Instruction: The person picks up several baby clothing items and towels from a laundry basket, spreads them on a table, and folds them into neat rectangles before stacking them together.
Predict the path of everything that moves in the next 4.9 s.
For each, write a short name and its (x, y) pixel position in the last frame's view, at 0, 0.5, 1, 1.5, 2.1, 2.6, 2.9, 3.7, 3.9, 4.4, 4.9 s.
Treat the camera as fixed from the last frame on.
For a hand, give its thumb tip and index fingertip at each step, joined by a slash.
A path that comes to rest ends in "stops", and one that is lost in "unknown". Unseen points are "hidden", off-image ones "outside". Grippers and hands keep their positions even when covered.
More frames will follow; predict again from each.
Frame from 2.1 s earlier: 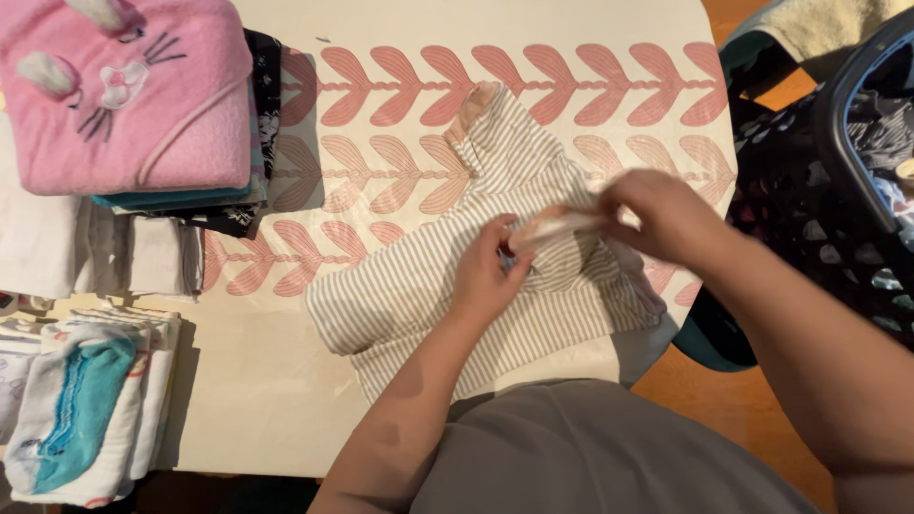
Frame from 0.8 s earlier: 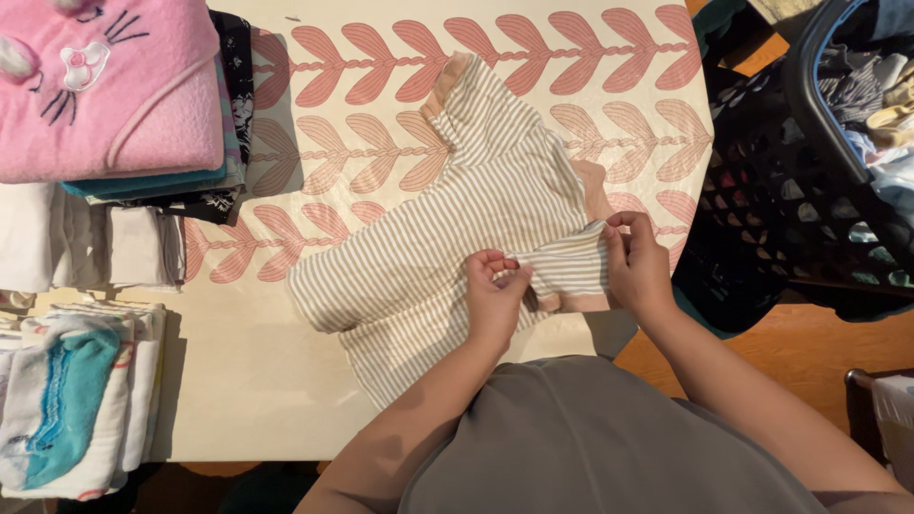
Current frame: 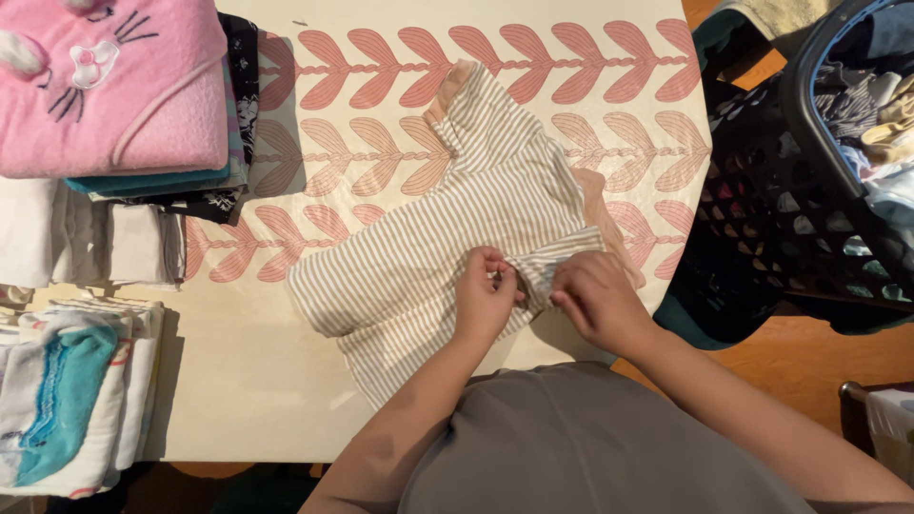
striped baby polo shirt with tan collar: (471, 246) (474, 246) (473, 246) (476, 248) (474, 249) (442, 243) (441, 249) (451, 246) (465, 276) (470, 294) (480, 287)
left hand: (511, 269)/(502, 259) (513, 260)/(515, 268) (509, 265)/(507, 263) (516, 273)/(512, 263) (524, 294)/(509, 262) (423, 281)/(414, 263) (321, 239)/(305, 217) (294, 290)/(289, 281) (316, 339)/(320, 323) (330, 333)/(309, 336) (337, 323)/(323, 316)
right hand: (557, 296)/(562, 288) (556, 321)/(563, 313) (597, 244)/(605, 249) (589, 257)/(588, 248) (601, 265)/(583, 233) (537, 214)/(534, 189) (464, 107)/(478, 61) (624, 194)/(632, 160) (623, 293)/(617, 259) (591, 254)/(607, 236) (595, 195)/(597, 202)

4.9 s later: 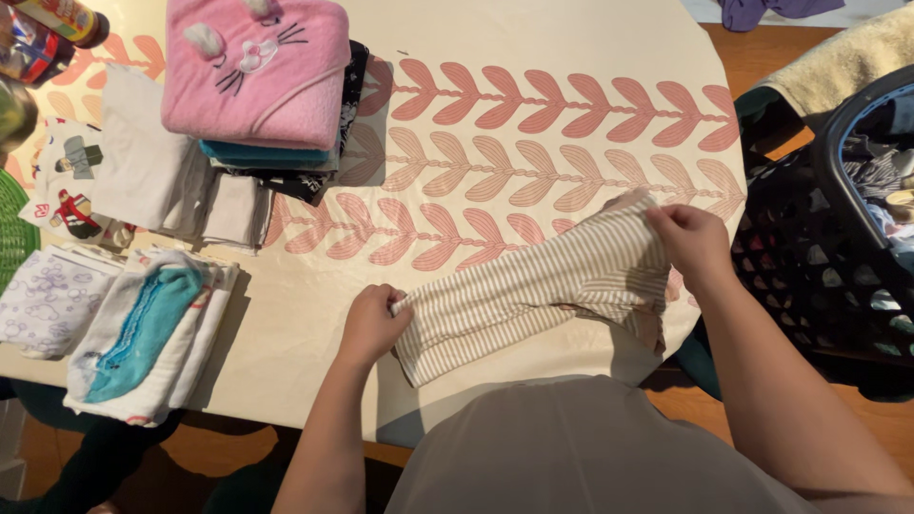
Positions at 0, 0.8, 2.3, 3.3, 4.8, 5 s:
striped baby polo shirt with tan collar: (540, 288) (553, 296) (532, 285) (541, 291) (516, 295) (519, 291)
left hand: (408, 311)/(395, 305) (409, 327)/(408, 319) (555, 330)/(560, 321) (601, 346)/(612, 339) (570, 287)/(562, 256) (567, 311)/(567, 288)
right hand: (649, 213)/(649, 221) (699, 211)/(705, 224) (629, 340)/(646, 331) (675, 367)/(678, 348) (638, 263)/(635, 238) (621, 316)/(620, 299)

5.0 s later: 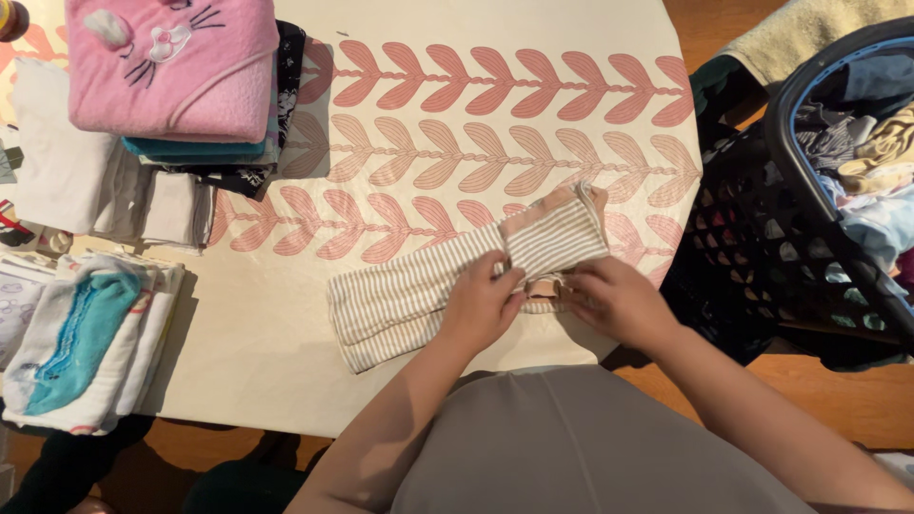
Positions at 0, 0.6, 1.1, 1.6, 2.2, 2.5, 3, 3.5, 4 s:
striped baby polo shirt with tan collar: (471, 274) (473, 277) (469, 277) (468, 276) (466, 276) (472, 273) (546, 255) (522, 252) (516, 247)
left hand: (521, 293)/(520, 269) (517, 295)/(518, 278) (363, 312)/(307, 301) (367, 330)/(361, 318) (352, 308)/(320, 305) (371, 300)/(357, 292) (516, 248)/(485, 211) (486, 265)/(465, 252) (537, 326)/(559, 301)
right hand: (574, 297)/(574, 279) (560, 288)/(551, 264) (504, 281)/(505, 232) (498, 292)/(488, 247) (488, 300)/(478, 248) (466, 315)/(455, 261) (594, 212)/(563, 215) (578, 242)/(591, 217) (564, 195)/(521, 208)

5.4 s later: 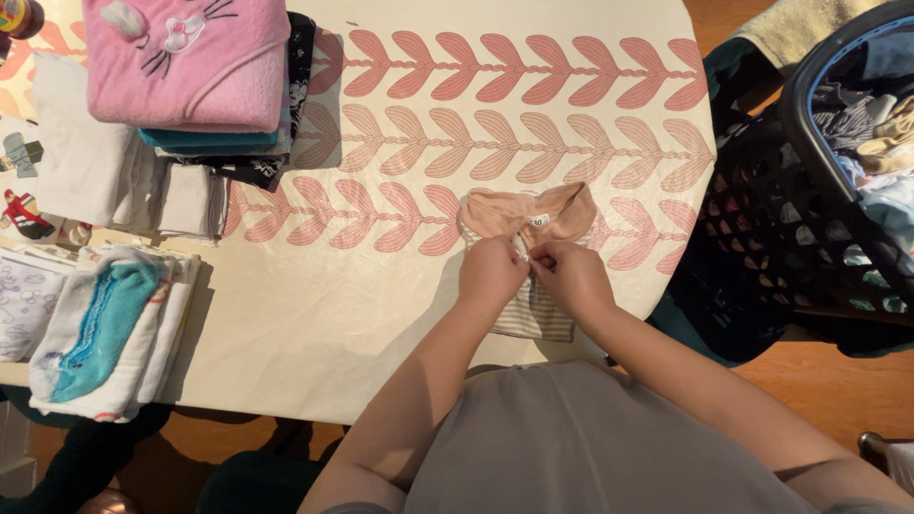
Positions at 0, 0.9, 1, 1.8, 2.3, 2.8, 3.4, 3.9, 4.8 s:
left hand: (521, 262)/(510, 259) (521, 263)/(509, 260) (521, 260)/(511, 257) (520, 259)/(521, 258) (528, 266)/(523, 267) (525, 271)/(521, 267) (525, 259)/(522, 261) (536, 321)/(550, 295) (504, 302)/(464, 280)
right hand: (534, 265)/(536, 253) (533, 265)/(540, 261) (532, 265)/(539, 261) (532, 257)/(533, 262) (534, 260)/(532, 263) (534, 261)/(534, 262) (534, 258)/(546, 242) (589, 216)/(603, 209) (570, 277)/(591, 257)

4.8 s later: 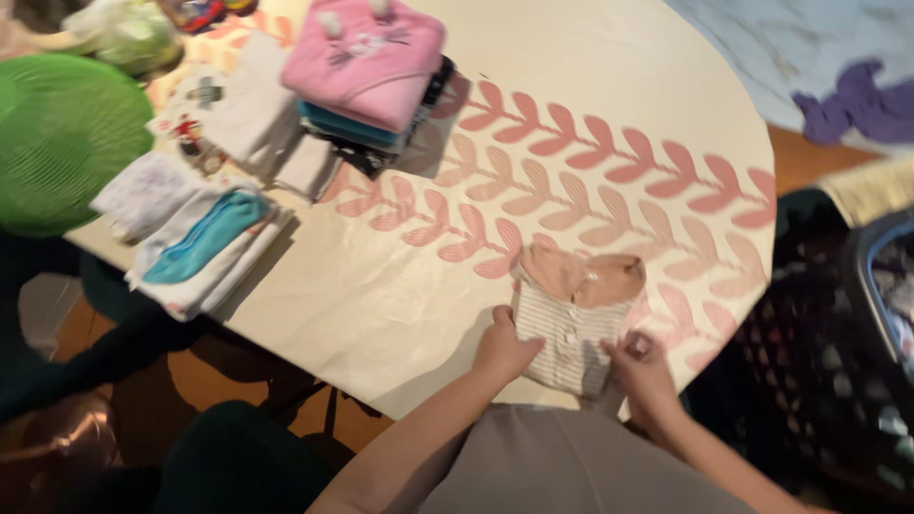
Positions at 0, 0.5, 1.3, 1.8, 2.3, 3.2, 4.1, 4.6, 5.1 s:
striped baby polo shirt with tan collar: (574, 314) (514, 308) (348, 198) (485, 9) (453, 89) (378, 73) stops
light blue patterned baby pants: (900, 293) (900, 293) (900, 293) (900, 293) (900, 293) (900, 293) outside outside outside
left hand: (538, 342)/(507, 310) (458, 322)/(476, 310) (200, 213)/(215, 191) (341, 28)/(356, 27) (368, 90)/(362, 62) (582, 386)/(607, 370) (824, 418)/(819, 404) (856, 458)/(865, 432) outside
right hand: (605, 341)/(628, 330) (520, 293)/(493, 304) (286, 172)/(284, 164) outside (433, 71)/(487, 46) (658, 381)/(697, 370) outside outside outside

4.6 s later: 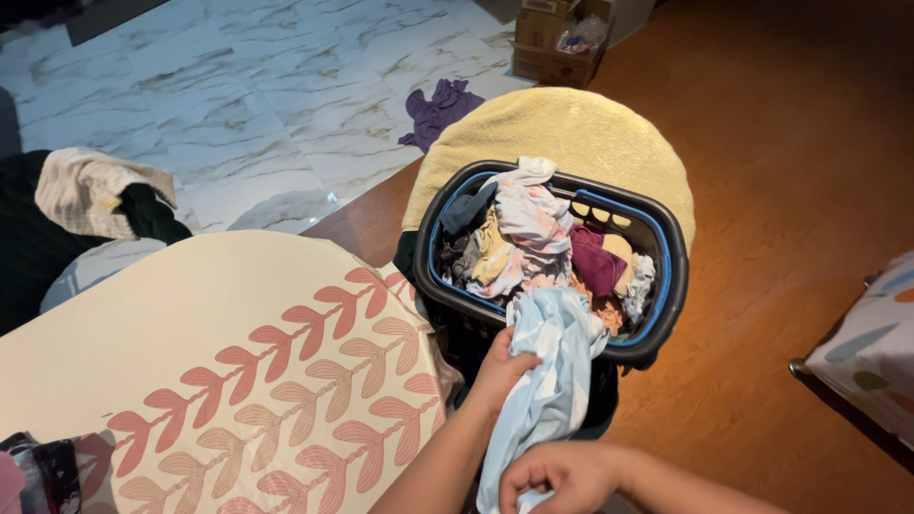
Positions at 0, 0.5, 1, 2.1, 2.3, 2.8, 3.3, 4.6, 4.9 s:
light blue patterned baby pants: (546, 378) outside outside outside outside outside outside outside outside
left hand: (536, 354)/(531, 326) outside outside/(537, 482) outside outside outside outside outside outside
right hand: (532, 511)/(517, 503) (584, 425)/(571, 403) outside outside outside outside outside outside outside

